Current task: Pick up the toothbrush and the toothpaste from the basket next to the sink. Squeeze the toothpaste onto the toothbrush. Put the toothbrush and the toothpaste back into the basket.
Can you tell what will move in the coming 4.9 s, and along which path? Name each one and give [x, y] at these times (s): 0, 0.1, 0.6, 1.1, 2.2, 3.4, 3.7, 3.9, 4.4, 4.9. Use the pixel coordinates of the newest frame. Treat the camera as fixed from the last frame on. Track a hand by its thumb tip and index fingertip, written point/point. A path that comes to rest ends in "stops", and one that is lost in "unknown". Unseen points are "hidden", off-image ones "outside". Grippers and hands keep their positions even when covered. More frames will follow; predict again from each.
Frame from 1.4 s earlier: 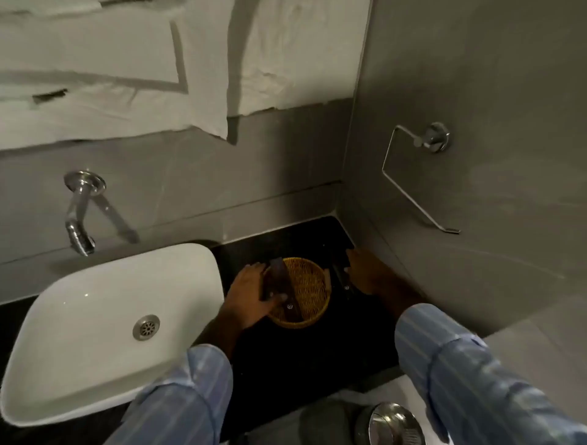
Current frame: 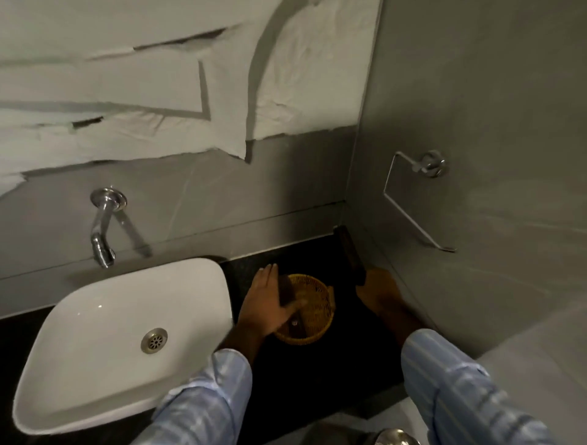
long dark brown cardboard box: [350, 255] [348, 247] [335, 184] [339, 149] [349, 122] [349, 95] [364, 77] [382, 58] [365, 143] [363, 292]
white toothbrush: hidden hidden hidden hidden hidden hidden [319, 144] [305, 138] [290, 171] [337, 286]
small red and blue toothpaste tube: hidden hidden hidden hidden hidden [308, 173] [301, 170] [280, 173] [289, 198] [335, 302]
left hand: [303, 298]/[274, 263] [308, 277]/[281, 244] [311, 154]/[305, 146] [306, 107]/[311, 99] [284, 142]/[292, 130] [317, 159]/[314, 161] [308, 162]/[306, 163] [285, 168]/[285, 172] [292, 190]/[293, 199] [338, 299]/[338, 308]
right hand: [358, 282]/[365, 278] [358, 276]/[366, 269] [361, 229]/[363, 215] [374, 197]/[377, 167] [352, 119]/[341, 123] [353, 88]/[356, 99] [373, 66]/[369, 79] [395, 46]/[392, 55] [380, 137]/[373, 148] [374, 302]/[375, 310]

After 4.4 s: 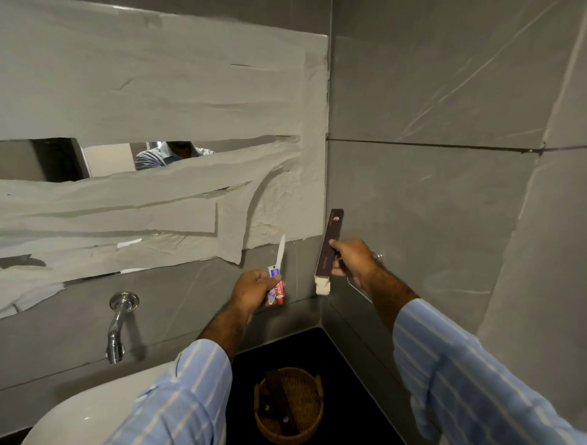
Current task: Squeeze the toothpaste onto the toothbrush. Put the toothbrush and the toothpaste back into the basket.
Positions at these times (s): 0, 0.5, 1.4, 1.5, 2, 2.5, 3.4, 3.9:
long dark brown cardboard box: [329, 246] [349, 381] outside outside outside outside outside hidden
white toothbrush: [277, 266] [319, 359] outside outside outside [375, 444] [284, 367] [287, 377]
small red and blue toothpaste tube: [277, 284] [319, 373] outside outside outside outside [320, 376] [302, 385]
left hand: [279, 279]/[280, 285] [321, 371]/[321, 378] outside outside outside outside [280, 358]/[280, 358] [284, 367]/[286, 363]
right hand: [332, 242]/[329, 249] [350, 370]/[352, 377] outside outside outside outside [324, 374]/[326, 368] [302, 373]/[304, 373]

